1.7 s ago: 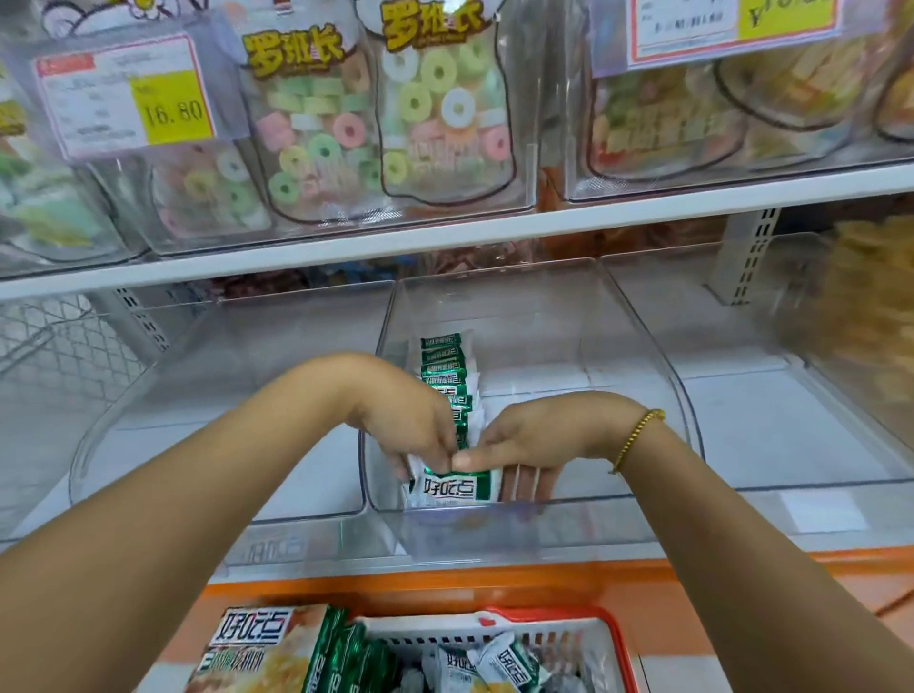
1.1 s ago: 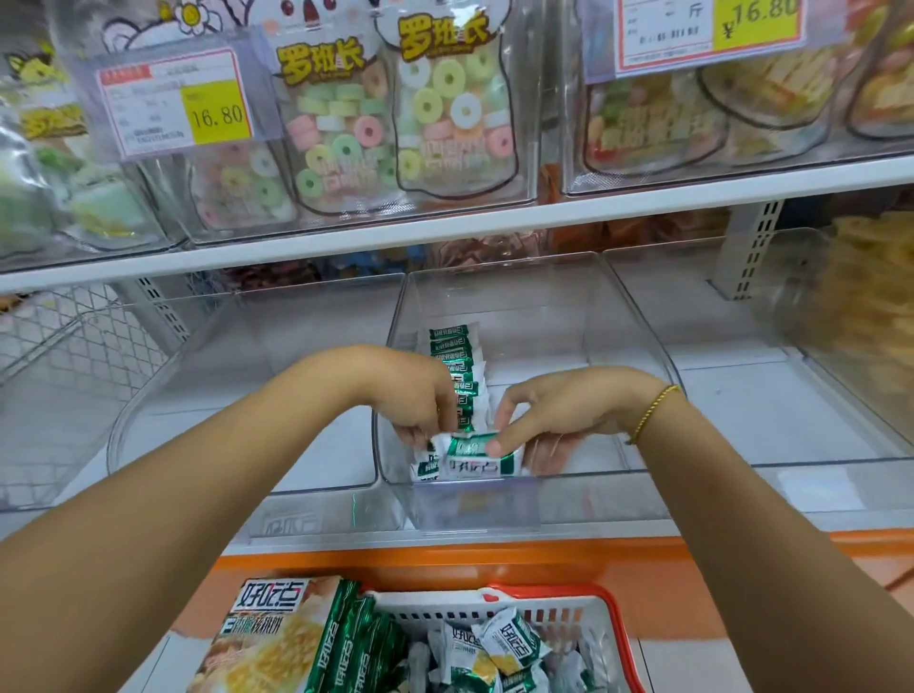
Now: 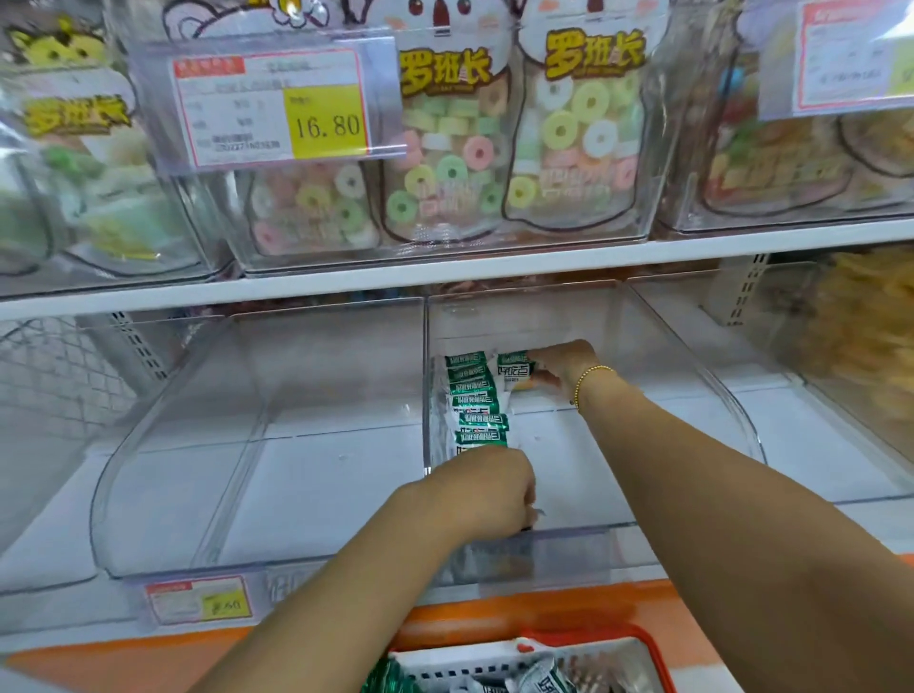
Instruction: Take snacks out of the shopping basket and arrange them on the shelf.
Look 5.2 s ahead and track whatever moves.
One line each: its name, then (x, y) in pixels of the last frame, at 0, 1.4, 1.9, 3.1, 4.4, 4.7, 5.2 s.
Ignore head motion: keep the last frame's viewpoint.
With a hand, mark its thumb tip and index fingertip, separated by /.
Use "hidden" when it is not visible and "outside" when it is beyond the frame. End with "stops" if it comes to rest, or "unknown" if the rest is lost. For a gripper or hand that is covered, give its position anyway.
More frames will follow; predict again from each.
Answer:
bunch of green-white biscuit packets: hidden outside outside (527, 379) stops
left hand: (536, 500)/(531, 490) outside outside (537, 384)/(532, 348) outside outside outside
right hand: (524, 358)/(533, 366) outside outside (596, 473)/(603, 458) outside outside outside

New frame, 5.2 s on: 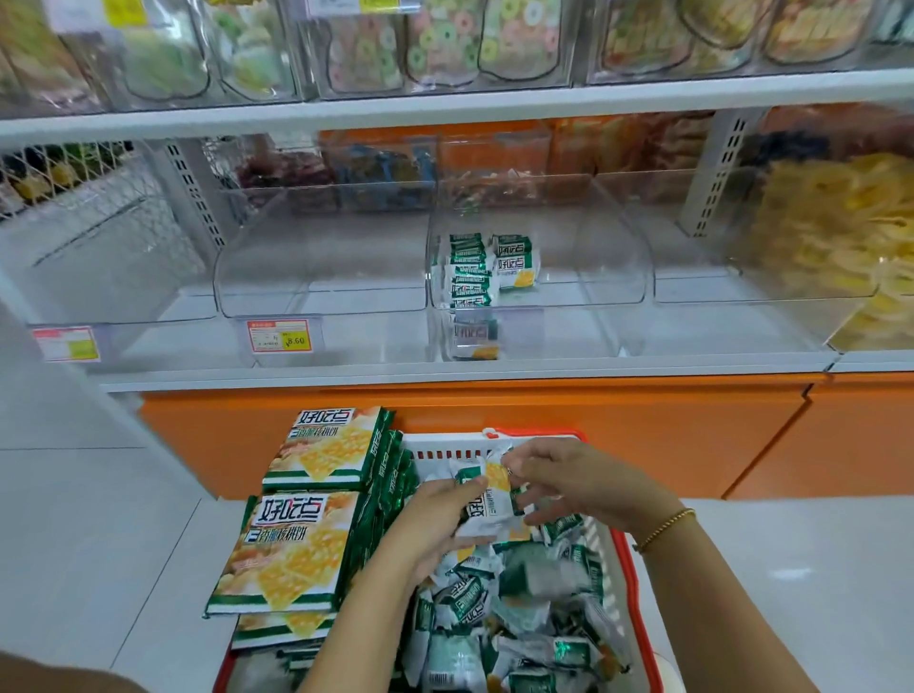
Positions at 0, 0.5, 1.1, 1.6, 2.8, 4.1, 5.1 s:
bunch of green-white biscuit packets: (487, 494) (467, 513) (469, 538) (500, 462) (528, 277) (520, 275) (520, 275)
bunch of green-white biscuit packets: hidden hidden hidden hidden hidden (506, 548) (507, 500)
left hand: (490, 478)/(480, 478) (469, 517)/(447, 504) (468, 522)/(449, 511) (516, 459)/(503, 448) (503, 274)/(509, 263) (512, 564)/(494, 520) (486, 518)/(500, 503)
right hand: (505, 463)/(499, 470) (523, 656)/(521, 569) (539, 525)/(513, 502) (504, 442)/(488, 417) (557, 277)/(584, 292) (560, 559)/(567, 528) (501, 487)/(538, 481)

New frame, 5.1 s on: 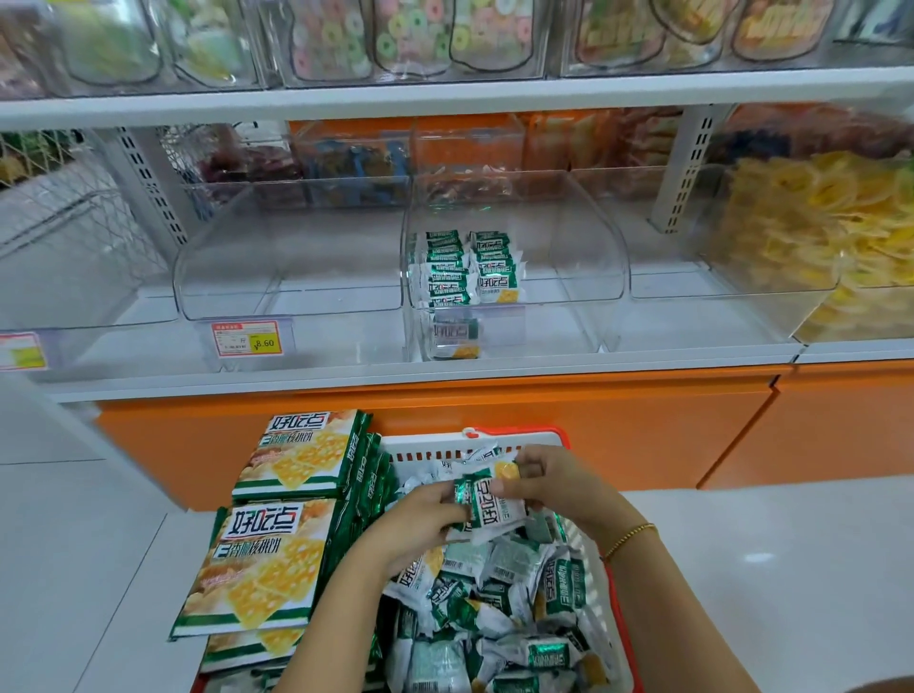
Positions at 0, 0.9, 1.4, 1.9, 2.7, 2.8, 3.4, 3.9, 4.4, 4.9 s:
bunch of green-white biscuit packets: (488, 499) (526, 274) (501, 298) stops
bunch of green-white biscuit packets: hidden hidden hidden hidden (503, 551) (503, 555) (511, 508) (487, 456) (518, 315) (513, 299)
left hand: (468, 518)/(482, 502) (529, 284)/(518, 247) (484, 297)/(482, 266) (490, 350)/(476, 388) (480, 558)/(477, 548) (479, 560)/(475, 552) (504, 513)/(497, 520) (457, 467)/(472, 471) (477, 355)/(495, 329) (464, 319)/(476, 292)
right hand: (482, 486)/(520, 479) (564, 286)/(573, 306) (565, 289)/(562, 299) (546, 365)/(548, 371) (527, 572)/(551, 564) (519, 582)/(539, 563) (510, 517)/(502, 485) (498, 441)/(502, 464) (504, 344)/(522, 296) (522, 310)/(495, 273)

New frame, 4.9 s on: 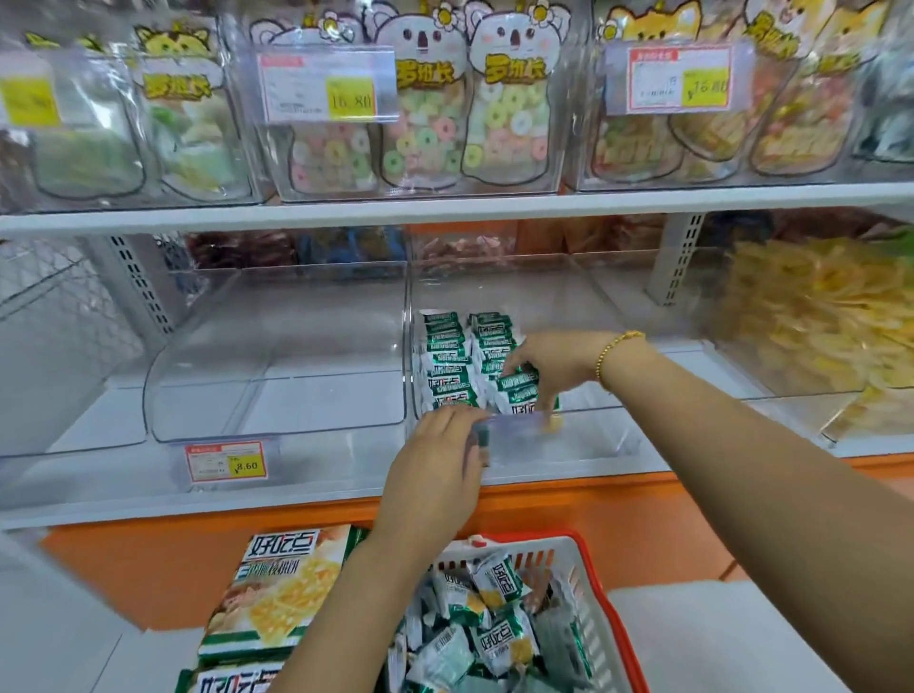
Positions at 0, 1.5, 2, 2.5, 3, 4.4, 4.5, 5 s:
small green-white biscuit packet: hidden outside (480, 639) (487, 472) (538, 398) (519, 433) stops
small green-white biscuit packet: hidden (537, 691) (533, 597) (582, 361) (589, 310) (524, 304) (525, 315) (523, 323)
left hand: (476, 436)/(488, 403) outside (488, 636)/(452, 600) (497, 482)/(481, 455) (533, 394)/(532, 380) (522, 372)/(497, 394) (522, 364)/(491, 387) (515, 387)/(487, 419)
right hand: (535, 413)/(502, 367) outside/(521, 653) (533, 621)/(514, 597) (572, 382)/(582, 362) (585, 325)/(596, 299) (544, 292)/(543, 297) (544, 302)/(541, 304) (543, 311)/(538, 314)

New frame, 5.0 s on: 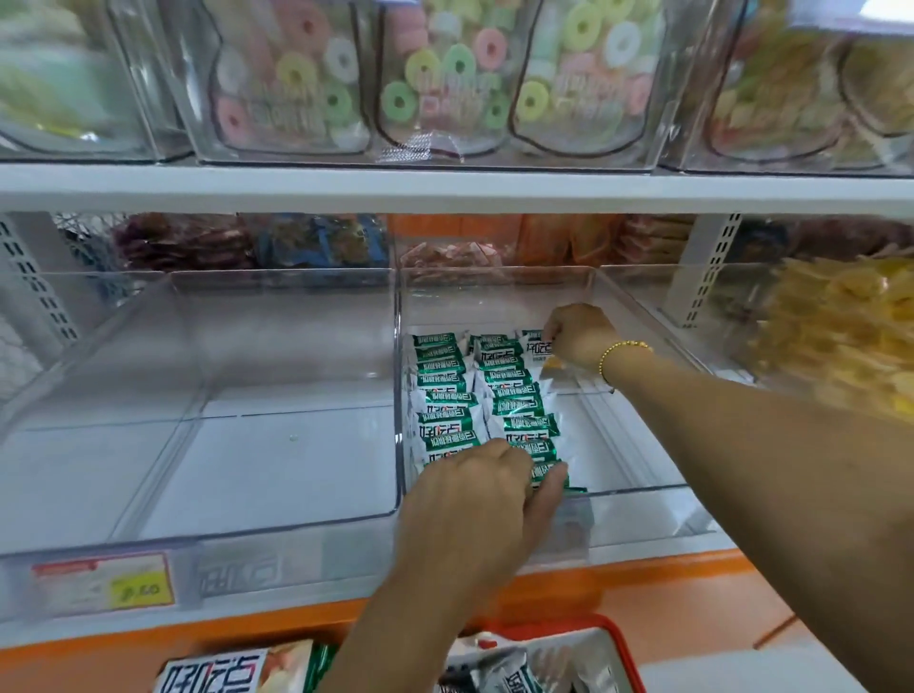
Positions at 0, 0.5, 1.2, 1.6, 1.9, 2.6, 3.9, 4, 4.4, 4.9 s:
bunch of green-white biscuit packets: hidden hidden hidden outside outside outside outside (595, 682) (609, 341) (542, 365)
left hand: (566, 463)/(520, 505) (553, 548)/(510, 632) outside outside outside outside outside/(531, 688) outside/(555, 611) (607, 488)/(566, 437) (609, 505)/(544, 468)
right hand: (566, 337)/(557, 339) (573, 468)/(638, 494) outside outside outside outside/(571, 688) outside outside/(572, 644) (608, 378)/(618, 322) (569, 350)/(554, 329)

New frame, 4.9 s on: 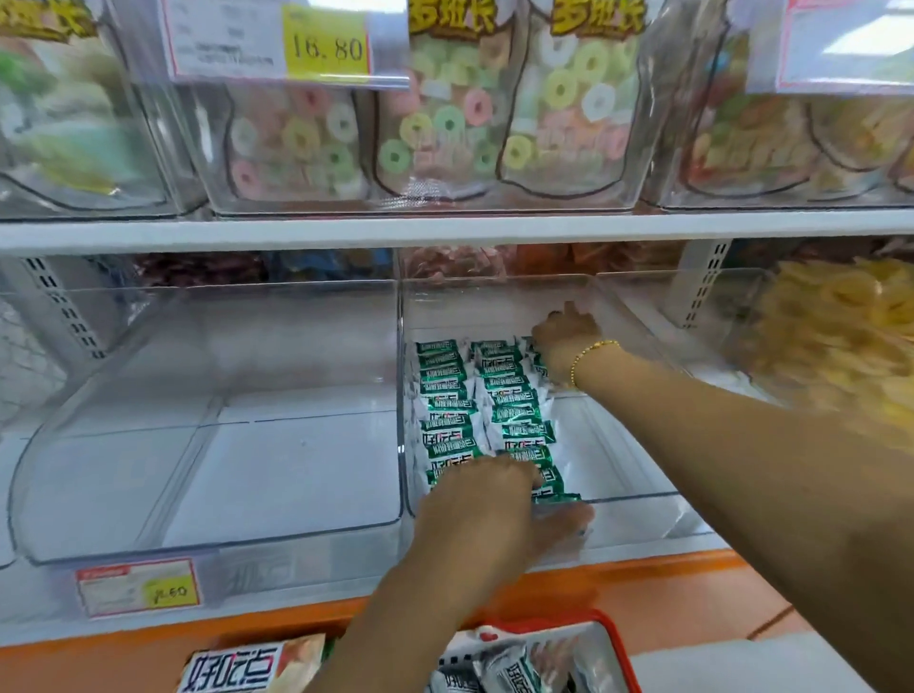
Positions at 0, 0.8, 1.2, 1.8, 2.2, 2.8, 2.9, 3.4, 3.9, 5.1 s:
bunch of green-white biscuit packets: hidden hidden hidden hidden outside outside outside outside (629, 640) (582, 400)
left hand: (594, 508)/(537, 472) (596, 507)/(540, 487) (598, 505)/(542, 484) (530, 576)/(527, 637) outside outside outside outside (692, 685)/(577, 533) (583, 404)/(571, 353)
right hand: (564, 355)/(551, 334) (569, 372)/(524, 324) (553, 375)/(483, 349) (565, 514)/(627, 535) outside outside outside outside (677, 606)/(679, 571) (677, 416)/(681, 397)

